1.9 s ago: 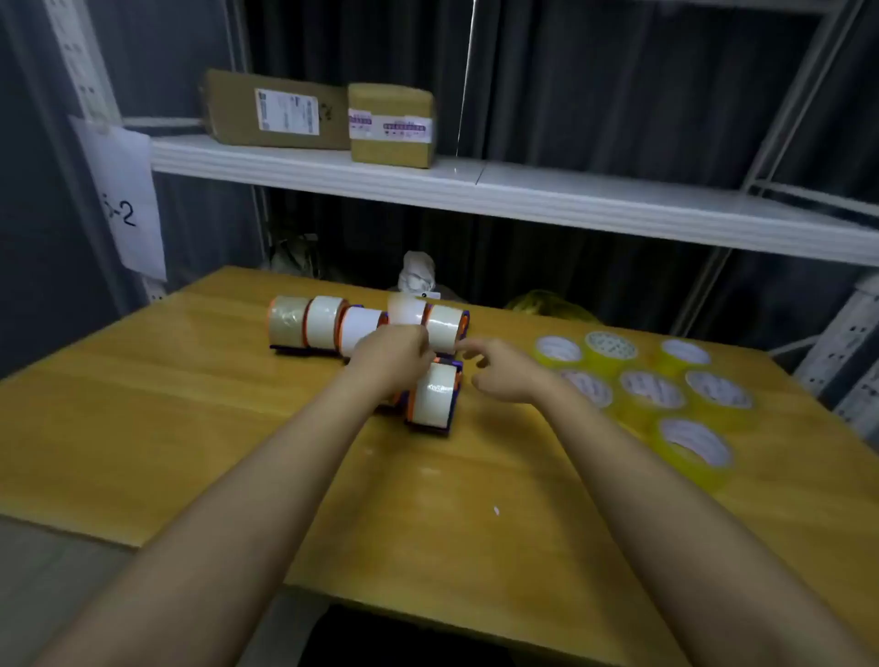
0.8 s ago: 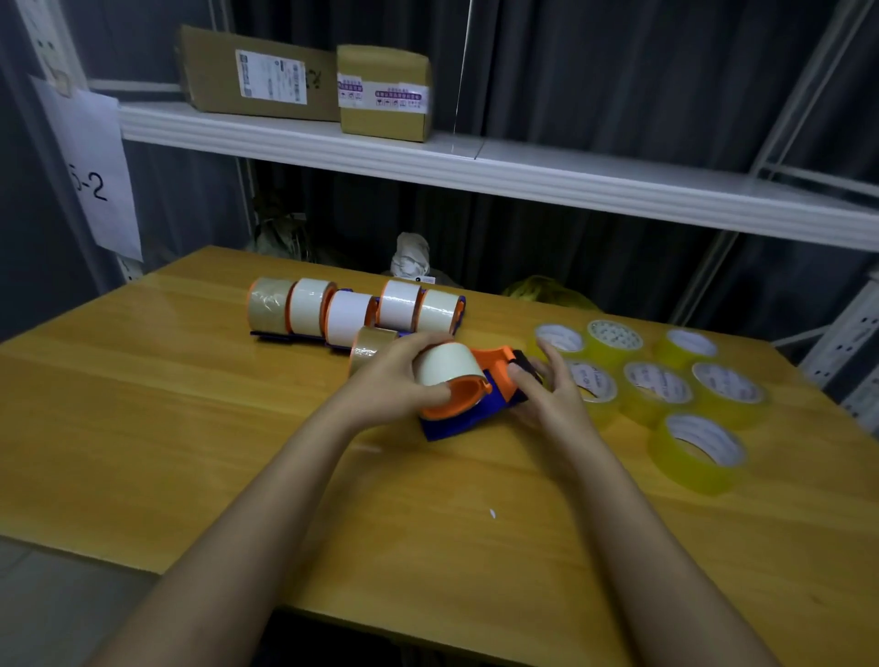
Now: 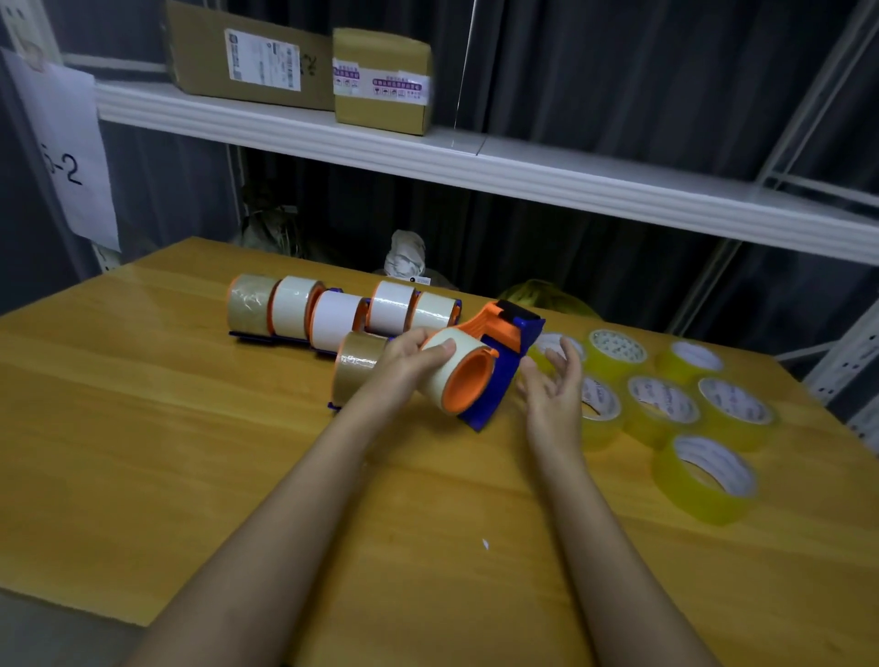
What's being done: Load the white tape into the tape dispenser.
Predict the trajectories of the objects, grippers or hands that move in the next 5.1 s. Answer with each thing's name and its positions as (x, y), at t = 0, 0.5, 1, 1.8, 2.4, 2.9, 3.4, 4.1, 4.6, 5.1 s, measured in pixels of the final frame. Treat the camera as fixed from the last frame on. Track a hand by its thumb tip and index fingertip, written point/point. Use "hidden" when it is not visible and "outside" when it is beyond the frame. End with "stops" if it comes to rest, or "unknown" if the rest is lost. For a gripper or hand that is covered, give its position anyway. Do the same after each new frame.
orange and blue tape dispenser: (485, 360) (491, 373) (458, 400) (462, 408) (462, 411) (455, 410) (461, 412) (480, 395) (474, 378) (478, 334)
white tape roll: (456, 371) (461, 382) (449, 365) (449, 373) (450, 377) (441, 376) (453, 379) (472, 377) (466, 399) (481, 378)
left hand: (459, 344)/(465, 339) (472, 362)/(471, 346) (440, 358)/(433, 306) (422, 371)/(434, 315) (424, 375)/(433, 320) (411, 370)/(427, 321) (429, 370)/(434, 318) (476, 378)/(453, 326) (453, 355)/(473, 368) (463, 364)/(476, 358)
right hand: (523, 357)/(556, 333) (495, 379)/(492, 360) (472, 385)/(474, 361) (466, 391)/(473, 350) (466, 395)/(473, 355) (455, 397)/(467, 349) (466, 398)/(476, 356) (499, 383)/(497, 348) (498, 381)/(481, 349) (474, 376)/(491, 337)

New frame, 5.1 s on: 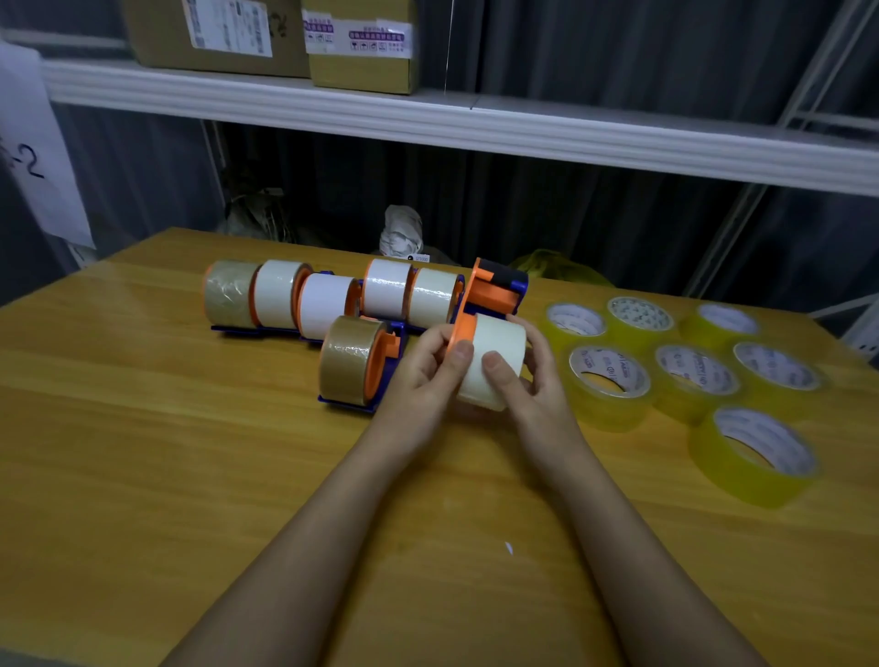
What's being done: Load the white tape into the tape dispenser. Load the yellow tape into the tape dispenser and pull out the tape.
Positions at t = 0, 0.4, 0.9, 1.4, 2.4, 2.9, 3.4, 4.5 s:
orange and blue tape dispenser: (485, 309) (480, 308) (479, 310) (491, 314) (472, 306) (471, 307) (435, 282) (454, 305)
white tape roll: (492, 360) (488, 369) (488, 373) (508, 377) (505, 367) (514, 374) (538, 362) (502, 370)
left hand: (470, 346)/(484, 337) (471, 339)/(494, 335) (461, 340)/(488, 340) (495, 360)/(517, 348) (464, 340)/(487, 352) (467, 340)/(476, 365) (430, 319)/(451, 337) (455, 326)/(470, 353)
right hand: (484, 359)/(501, 312) (480, 365)/(496, 312) (482, 358)/(490, 332) (498, 346)/(495, 329) (497, 346)/(507, 320) (518, 334)/(501, 330) (542, 326)/(546, 318) (561, 381)/(590, 356)

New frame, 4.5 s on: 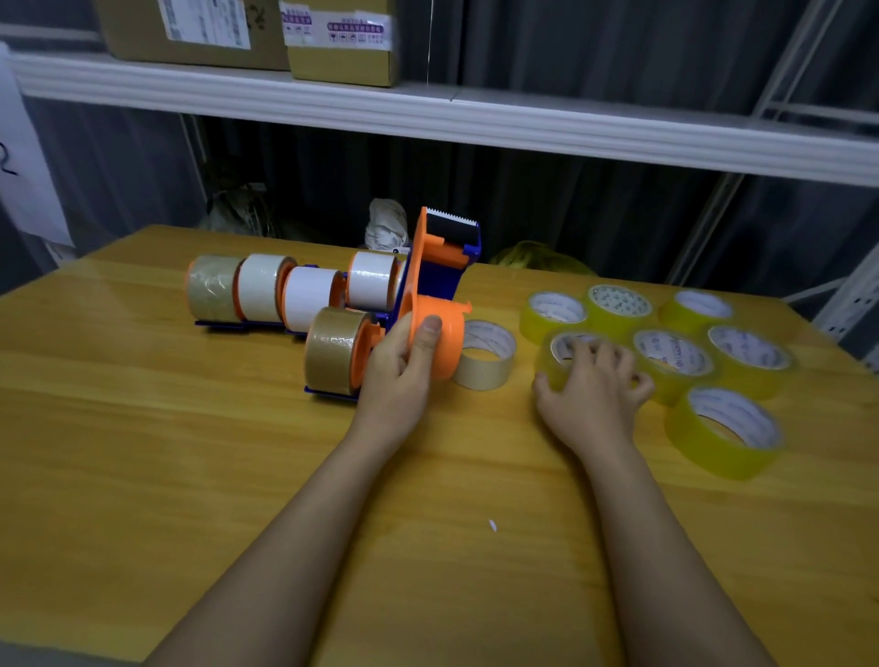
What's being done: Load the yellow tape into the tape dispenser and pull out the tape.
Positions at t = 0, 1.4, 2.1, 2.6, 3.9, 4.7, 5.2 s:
orange and blue tape dispenser: (435, 293) (437, 286) (435, 289) (435, 291) (456, 303) (452, 299) (458, 295)
yellow tape roll: (574, 360) (513, 336) (502, 333) (479, 339) (488, 364) (479, 358) (478, 355)
left hand: (436, 313)/(452, 339) (431, 311)/(453, 325) (433, 312)/(455, 333) (447, 323)/(462, 339) (448, 323)/(462, 351) (433, 319)/(468, 340) (431, 324)/(472, 332)
right hand: (543, 367)/(571, 342) (533, 328)/(526, 312) (508, 315)/(500, 315) (480, 332)/(474, 321) (486, 346)/(479, 312) (462, 381)/(497, 303) (447, 390)/(496, 295)

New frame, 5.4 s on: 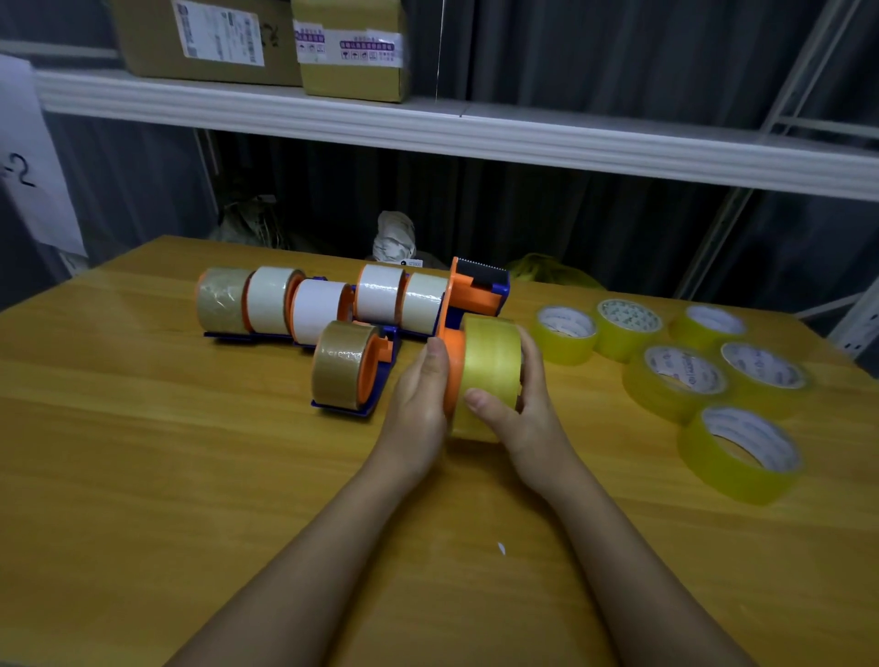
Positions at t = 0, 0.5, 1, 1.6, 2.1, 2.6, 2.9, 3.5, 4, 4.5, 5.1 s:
orange and blue tape dispenser: (460, 316) (462, 308) (468, 311) (474, 310) (462, 316) (502, 306) (496, 316) (506, 359) (486, 366) (483, 375) (498, 380)
yellow tape roll: (488, 377) (479, 375) (481, 378) (481, 373) (481, 379) (498, 358) (494, 355) (501, 394) (487, 402) stops
left hand: (439, 338)/(482, 345) (433, 338)/(474, 346) (440, 329)/(479, 347) (446, 330)/(471, 334) (446, 345)/(485, 351) (460, 342)/(468, 330) (517, 404)/(473, 310) (524, 446)/(512, 335) (437, 340)/(465, 359) (420, 349)/(455, 383) (507, 382)/(505, 404)
right hand: (459, 395)/(498, 316) (457, 399)/(501, 311) (471, 386)/(502, 314) (455, 404)/(508, 317) (471, 383)/(489, 321) (484, 364)/(524, 324) (519, 350)/(510, 332) (558, 339)/(507, 336) (544, 349)/(506, 360) (542, 355)/(503, 378) (545, 344)/(510, 348)

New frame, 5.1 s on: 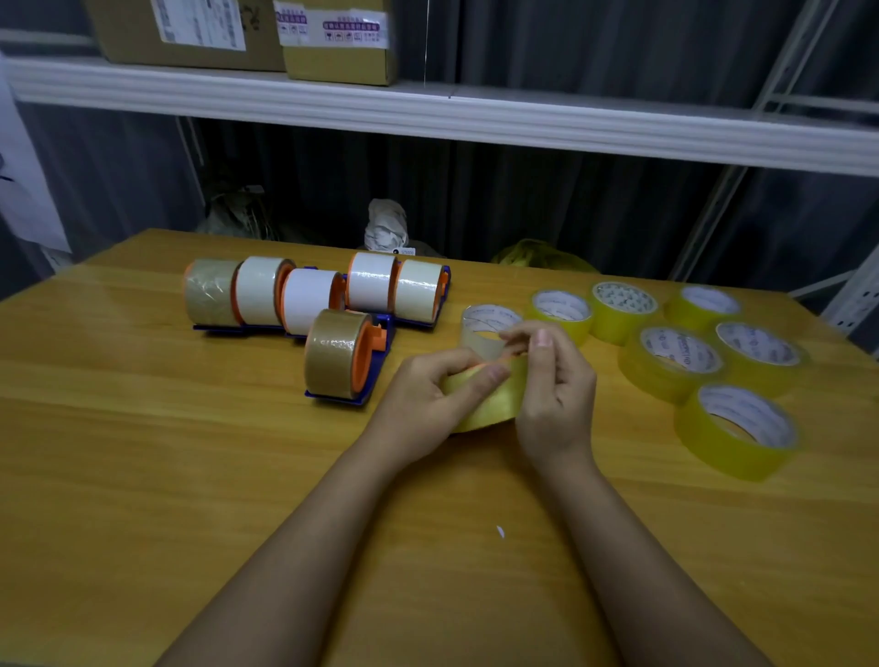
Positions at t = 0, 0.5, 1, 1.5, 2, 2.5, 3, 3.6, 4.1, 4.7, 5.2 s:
orange and blue tape dispenser: (494, 364) (482, 384) (490, 379) (482, 358) (483, 360) (474, 372) (481, 363) (477, 365) (470, 378) (466, 382) (465, 388)
yellow tape roll: (486, 393) (473, 364) (472, 364) (468, 353) (468, 351) (467, 356) stops
left hand: (504, 366)/(501, 389) (457, 317)/(481, 335) (454, 336)/(480, 350) (445, 322)/(466, 343) (441, 334)/(469, 330) (452, 356)/(481, 322) (458, 350)/(473, 341) (448, 349)/(479, 334) (445, 352)/(478, 320) (452, 353)/(483, 323) (453, 359)/(486, 324)
right hand: (541, 327)/(505, 331) (484, 350)/(491, 313) (463, 381)/(499, 308) (471, 353)/(483, 312) (441, 399)/(496, 305) (460, 382)/(492, 306) (450, 395)/(497, 305) (484, 356)/(494, 309) (441, 400)/(501, 292) (444, 388)/(508, 296) (469, 373)/(500, 309)

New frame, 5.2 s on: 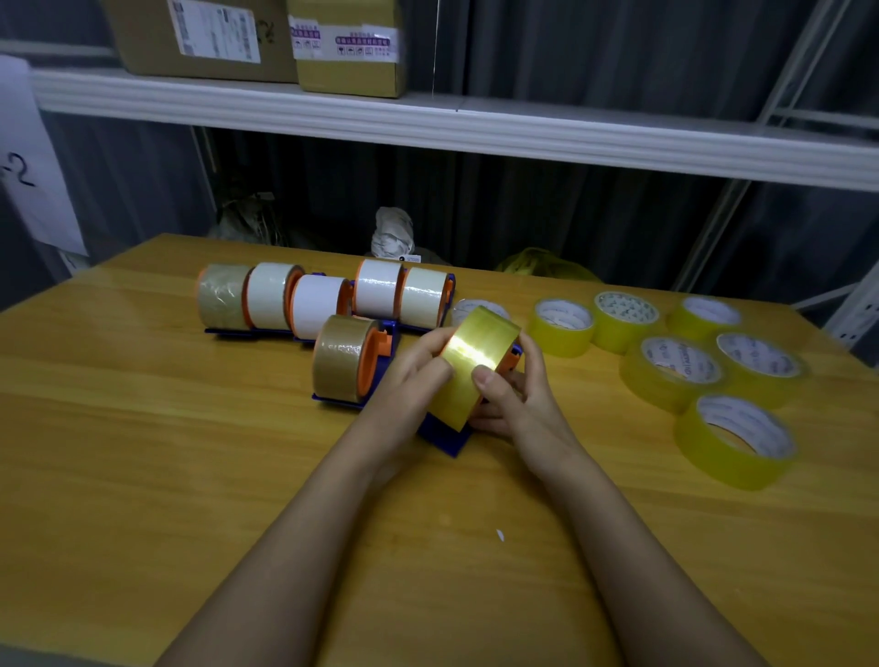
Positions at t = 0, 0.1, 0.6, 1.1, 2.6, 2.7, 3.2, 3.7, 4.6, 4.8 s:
orange and blue tape dispenser: (467, 392) (467, 390) (473, 379) (467, 384) (468, 385) (468, 385) (469, 385) (469, 384) (452, 362) (442, 341)
yellow tape roll: (471, 367) (471, 367) (473, 359) (469, 363) (470, 363) (470, 363) (469, 364) (470, 363) (481, 354) (485, 350)
left hand: (456, 364)/(488, 330) (456, 361)/(487, 327) (466, 339)/(483, 341) (447, 353)/(480, 332) (444, 346)/(476, 338) (447, 345)/(477, 339) (449, 353)/(479, 334) (457, 354)/(479, 336) (485, 364)/(483, 319) (499, 369)/(492, 320)
right hand: (471, 377)/(502, 316) (468, 376)/(499, 316) (455, 388)/(504, 307) (459, 381)/(503, 309) (459, 383)/(502, 309) (459, 385)/(500, 310) (464, 385)/(506, 314) (460, 382)/(504, 310) (502, 344)/(522, 304) (505, 349)/(504, 335)

